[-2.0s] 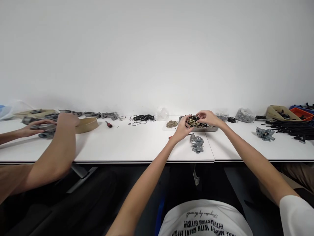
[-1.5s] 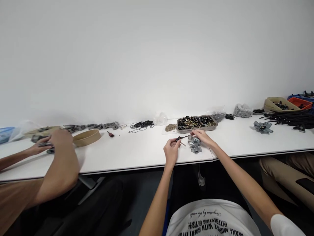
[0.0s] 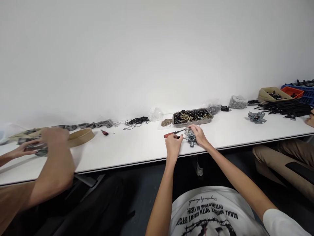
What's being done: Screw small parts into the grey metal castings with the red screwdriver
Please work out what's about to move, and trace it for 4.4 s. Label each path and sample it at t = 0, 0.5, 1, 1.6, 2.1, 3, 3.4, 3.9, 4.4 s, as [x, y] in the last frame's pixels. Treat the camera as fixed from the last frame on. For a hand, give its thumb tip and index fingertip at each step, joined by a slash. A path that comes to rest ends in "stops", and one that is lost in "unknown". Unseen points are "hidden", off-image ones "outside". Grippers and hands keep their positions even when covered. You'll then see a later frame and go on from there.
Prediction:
red-handled screwdriver: [175, 133] [175, 133] [170, 129] [158, 125] [156, 124] [167, 121] [167, 122] [169, 121] [169, 119]
left hand: [182, 134]/[179, 140] [177, 133]/[178, 140] [170, 127]/[167, 128] [156, 120]/[154, 122] [153, 120]/[151, 122] [162, 116]/[160, 120] [163, 116]/[160, 120] [167, 115]/[164, 117] [166, 113]/[164, 115]
right hand: [191, 125]/[187, 129] [191, 125]/[187, 129] [189, 125]/[186, 130] [190, 124]/[186, 130] [190, 124]/[188, 129] [184, 130]/[183, 127] [185, 128]/[185, 127] stops

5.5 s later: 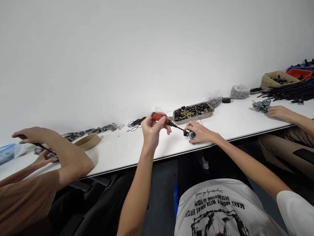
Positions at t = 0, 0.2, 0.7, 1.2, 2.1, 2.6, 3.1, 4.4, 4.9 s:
red-handled screwdriver: [169, 123] [174, 124] [176, 124] [179, 123] [190, 119] [188, 116] [188, 115] [188, 112] [189, 112]
left hand: [169, 116]/[166, 117] [175, 117]/[172, 118] [178, 117]/[174, 118] [182, 117]/[178, 117] [196, 114]/[198, 107] [192, 109]/[193, 107] [191, 106]/[192, 104] [189, 103]/[186, 95] [193, 105]/[192, 97]
right hand: [190, 140]/[184, 133] [190, 139]/[184, 133] [190, 139]/[183, 133] [190, 139]/[184, 134] [190, 139]/[185, 133] [190, 138]/[184, 133] [190, 138]/[185, 133] [181, 102]/[181, 101] [182, 102]/[186, 99]

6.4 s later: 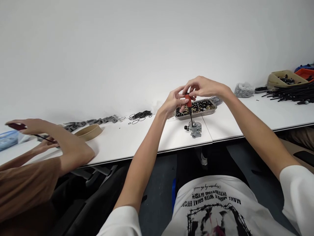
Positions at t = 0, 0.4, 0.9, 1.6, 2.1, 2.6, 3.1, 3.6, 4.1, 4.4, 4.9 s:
red-handled screwdriver: [189, 108] [191, 107] [174, 105] [177, 126] [178, 126] [178, 125] [178, 126] [181, 127] [179, 122] stops
grey metal casting: [195, 129] [195, 129] [195, 129] [198, 129] [264, 102] [279, 105] stops
small black-headed brass screw: [186, 127] [186, 127] [187, 127] [193, 135] hidden hidden hidden hidden hidden hidden hidden
left hand: [192, 100]/[191, 89] [194, 102]/[194, 91] [174, 100]/[171, 96] [174, 123]/[171, 122] [175, 122]/[172, 122] [176, 121]/[173, 122] [176, 121]/[172, 123] [178, 129]/[179, 129] [177, 126]/[176, 125] [177, 127]/[177, 126] [177, 127]/[177, 128]
right hand: [185, 98]/[185, 96] [185, 100]/[186, 98] [188, 126]/[191, 121] [200, 134]/[195, 131] [266, 101]/[265, 101] [278, 103]/[281, 102] [224, 114]/[221, 111] [220, 116]/[219, 115] stops

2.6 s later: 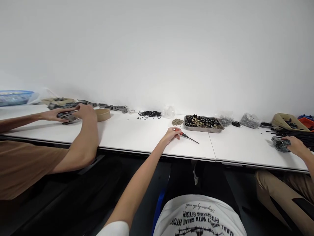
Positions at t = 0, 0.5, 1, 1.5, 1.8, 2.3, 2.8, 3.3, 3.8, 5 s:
red-handled screwdriver: [184, 135] [184, 136] [186, 138] [184, 133] [185, 134] [185, 134] [185, 134] [186, 134] [186, 135] [173, 136]
left hand: [183, 130]/[180, 131] [184, 131]/[180, 132] [182, 139]/[183, 139] [182, 136]/[181, 135] [182, 137]/[181, 136] [182, 137]/[181, 138] [181, 137]/[181, 138] [182, 137]/[182, 137] [181, 137]/[182, 138] [167, 138]/[169, 138]
right hand: [280, 142]/[283, 142] [228, 138]/[225, 134] [223, 138]/[222, 138] stops

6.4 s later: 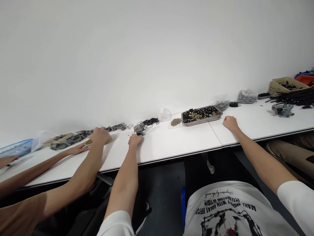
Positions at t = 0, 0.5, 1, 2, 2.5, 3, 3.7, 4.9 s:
red-handled screwdriver: [139, 134] [142, 134] [156, 135] [189, 138] [181, 136] [181, 137] [182, 136] [179, 135]
grey metal casting: [140, 128] [145, 130] [163, 127] [216, 120] [211, 130] [210, 132] [203, 133] [200, 134]
right hand: [225, 123]/[224, 122] [225, 123]/[224, 122] [225, 123]/[224, 123] [212, 128]/[216, 118] [215, 135]/[209, 128] [210, 126]/[206, 126] [202, 133]/[199, 132] [212, 132]/[211, 133]

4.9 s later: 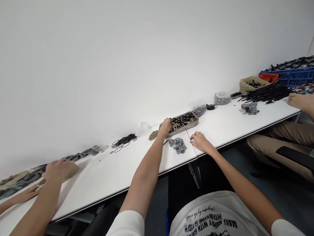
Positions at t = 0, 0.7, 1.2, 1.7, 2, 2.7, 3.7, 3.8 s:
small black-headed brass screw: hidden hidden hidden hidden [179, 117] [163, 151] [170, 152] [168, 152]
left hand: [169, 124]/[173, 124] [185, 119]/[187, 121] [187, 122]/[188, 123] [184, 123]/[188, 122] [178, 119]/[181, 118] [158, 146]/[160, 149] [167, 147]/[170, 151] [168, 147]/[170, 151]
right hand: [191, 141]/[190, 141] [191, 140]/[190, 140] [191, 140]/[190, 140] [191, 139]/[191, 140] [193, 139]/[191, 140] [177, 157]/[172, 137] stops

